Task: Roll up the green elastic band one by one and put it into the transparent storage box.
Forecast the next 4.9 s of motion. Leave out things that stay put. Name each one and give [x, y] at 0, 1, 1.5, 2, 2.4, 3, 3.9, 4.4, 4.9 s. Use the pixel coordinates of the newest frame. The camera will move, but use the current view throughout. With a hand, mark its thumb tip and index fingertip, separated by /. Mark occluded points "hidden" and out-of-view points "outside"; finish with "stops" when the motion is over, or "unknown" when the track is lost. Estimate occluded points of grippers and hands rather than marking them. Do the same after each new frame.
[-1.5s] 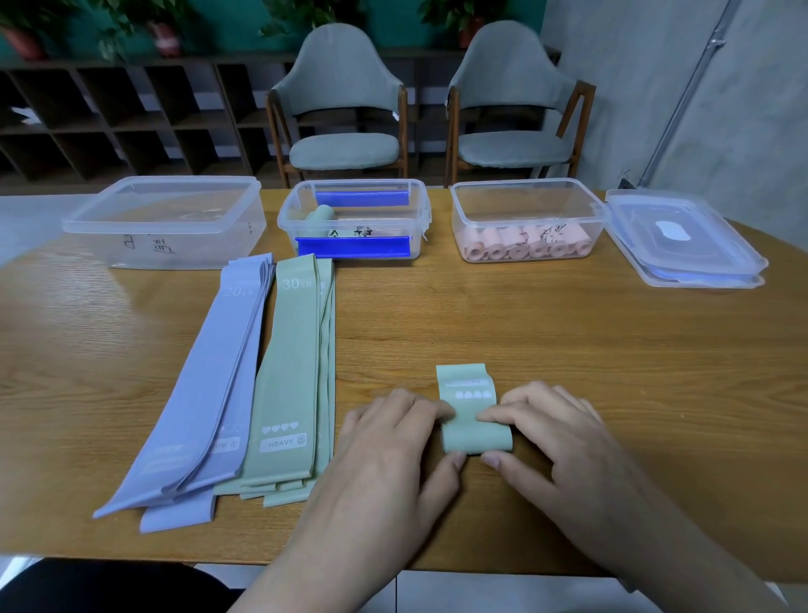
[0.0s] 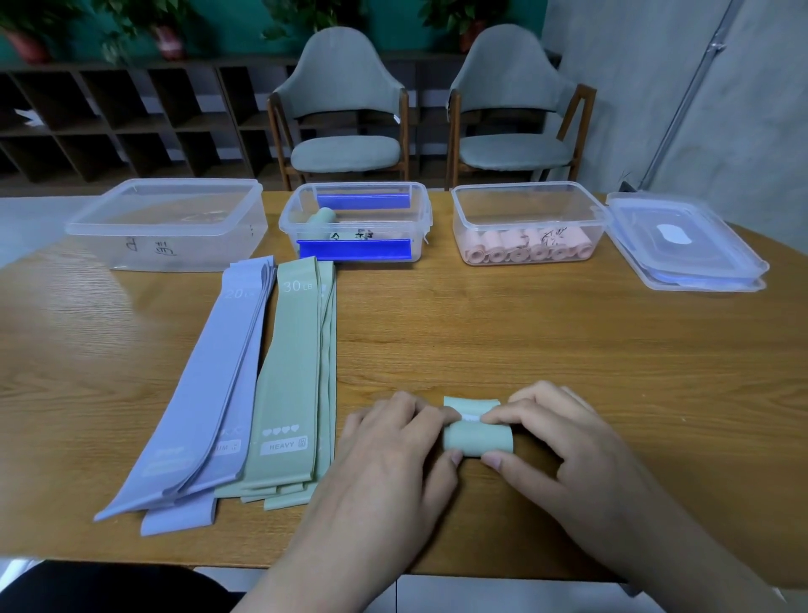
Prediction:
green elastic band: [477, 434] [476, 402] [510, 387] [500, 393] [456, 372] [324, 193] [340, 218] stops
left hand: [458, 450]/[464, 420] [470, 419]/[468, 372] [493, 397]/[500, 345] [479, 385]/[495, 332] [444, 349]/[453, 329] [312, 178]/[325, 187] [287, 219]/[289, 200] [286, 217]/[291, 202] [286, 216]/[288, 196]
right hand: [486, 458]/[479, 431] [485, 429]/[467, 383] [498, 409]/[495, 375] [496, 406]/[491, 376] [468, 375]/[451, 343] [350, 196]/[335, 201] [346, 217]/[361, 209] [335, 220]/[355, 219] [341, 214]/[359, 221]

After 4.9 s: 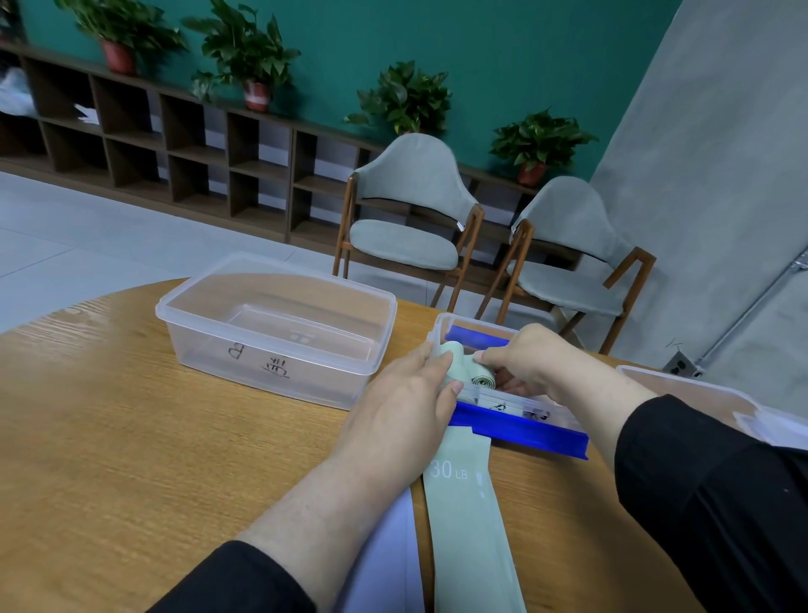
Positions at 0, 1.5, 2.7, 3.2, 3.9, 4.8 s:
green elastic band: [473, 556] outside outside outside outside outside
left hand: [458, 371]/[450, 336] [456, 448]/[447, 446] outside outside outside outside
right hand: [474, 355]/[489, 366] [469, 576]/[472, 563] outside outside outside outside

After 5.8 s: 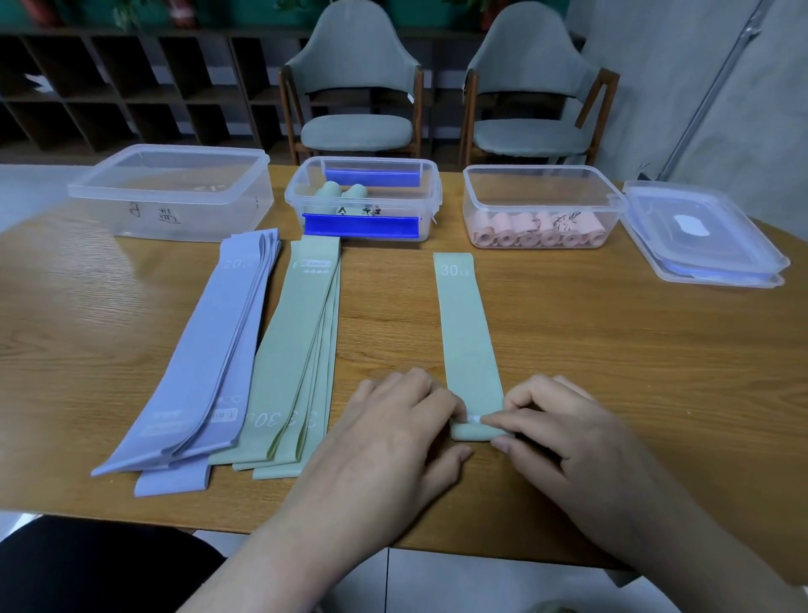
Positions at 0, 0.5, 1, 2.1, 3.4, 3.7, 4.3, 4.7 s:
green elastic band: [468, 350] [474, 353] [472, 356] [470, 363] [471, 373] [474, 376] [473, 381] [473, 385]
left hand: [471, 444]/[464, 425] [462, 422]/[460, 420] [466, 436]/[462, 423] [464, 435]/[460, 419] [462, 435]/[460, 414] stops

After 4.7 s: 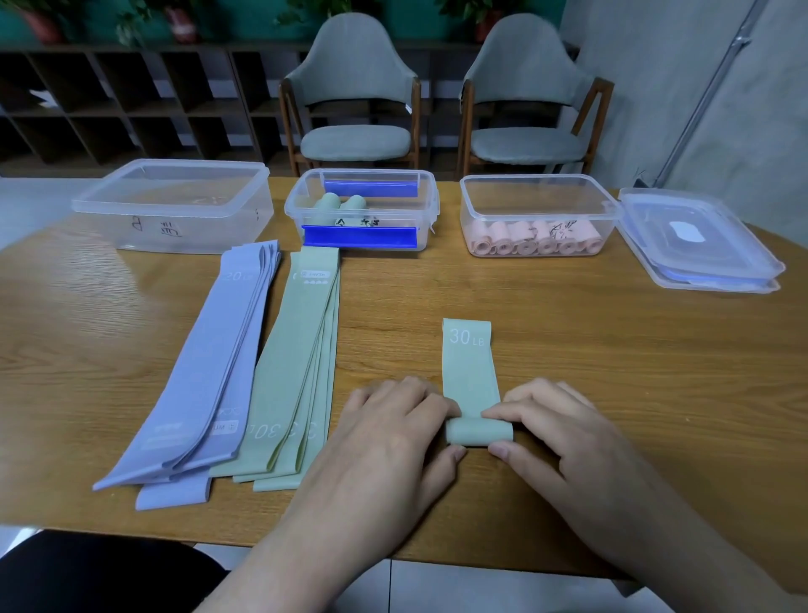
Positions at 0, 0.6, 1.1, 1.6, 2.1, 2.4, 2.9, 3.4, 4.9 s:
green elastic band: [471, 394] [475, 397] [476, 403] [477, 404] [479, 411] [481, 414] [481, 420] [480, 423] [513, 353]
left hand: [462, 447]/[459, 418] [460, 438]/[459, 415] [460, 441]/[456, 416] [461, 441]/[456, 410] [462, 446]/[458, 411] [458, 440]/[457, 410] [460, 445]/[458, 408] [461, 442]/[463, 410] [478, 361]/[487, 312]
right hand: [495, 446]/[481, 424] [488, 449]/[480, 418] [490, 455]/[482, 422] [493, 440]/[482, 420] [497, 442]/[483, 421] [490, 454]/[483, 418] [490, 448]/[481, 418] [494, 451]/[479, 420] [483, 373]/[481, 344]

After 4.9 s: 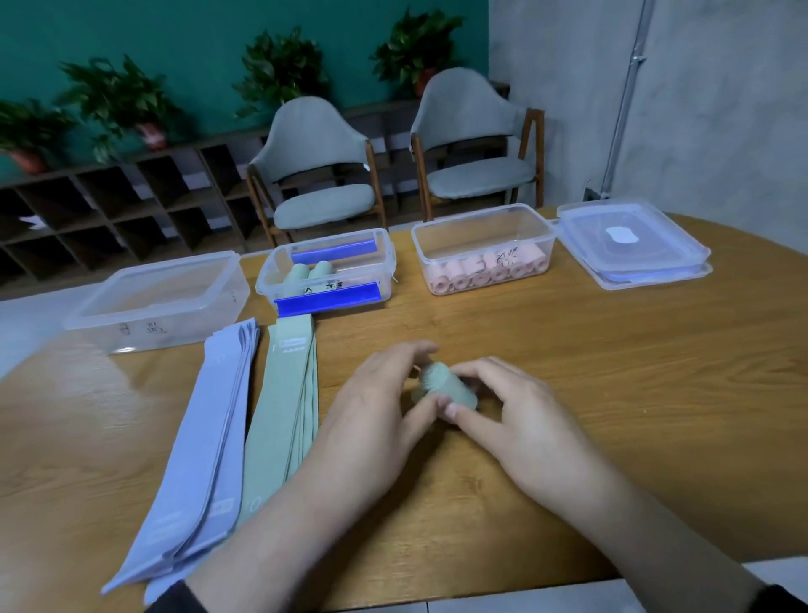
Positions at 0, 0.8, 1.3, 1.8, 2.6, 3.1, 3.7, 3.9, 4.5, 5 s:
green elastic band: [447, 388] [437, 390] [360, 334] [333, 232] [344, 270] stops
left hand: [441, 396]/[439, 350] [429, 378]/[427, 335] [357, 324]/[352, 295] [271, 266]/[278, 264] [283, 274]/[296, 282] [284, 275]/[297, 281] [273, 274]/[280, 279] [252, 261]/[246, 285] [281, 316]/[285, 320] [282, 316]/[275, 312]
right hand: [444, 407]/[441, 379] [443, 393]/[436, 378] [366, 329]/[353, 324] [329, 225]/[341, 237] [331, 267]/[348, 262] [333, 264]/[345, 267] [327, 236]/[346, 250] [280, 235]/[282, 247] [299, 361]/[294, 352] [298, 359]/[297, 353]

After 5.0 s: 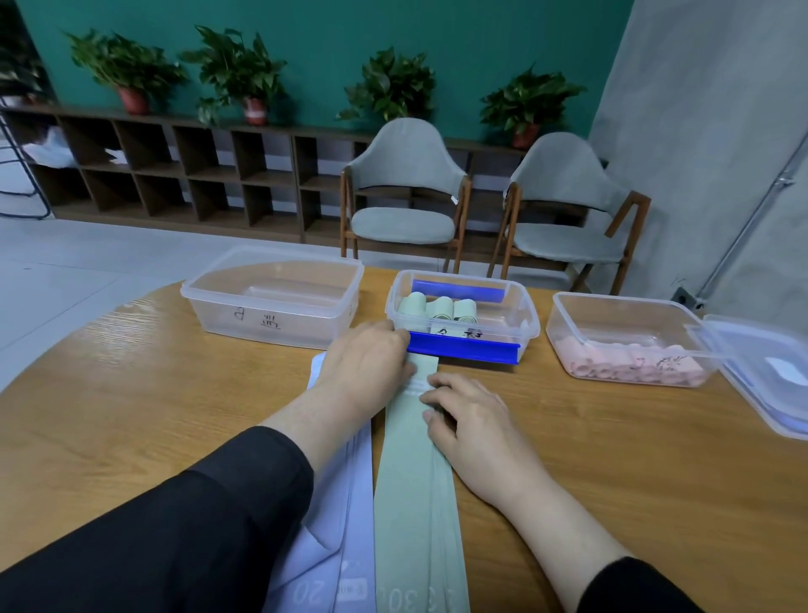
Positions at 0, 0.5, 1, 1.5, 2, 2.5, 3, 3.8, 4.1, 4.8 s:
green elastic band: [405, 474] [405, 474] [404, 477] [454, 448] [735, 435] [624, 506] [616, 500] stops
left hand: [412, 353]/[401, 344] [424, 356]/[430, 347] [422, 356]/[418, 354] [476, 303]/[476, 304] [703, 187]/[705, 185] [655, 587]/[631, 513] outside outside outside outside
right hand: [428, 410]/[421, 400] [428, 410]/[419, 397] [426, 411]/[419, 399] [446, 401]/[446, 390] [679, 456]/[658, 460] [679, 589]/[647, 524] outside outside outside outside

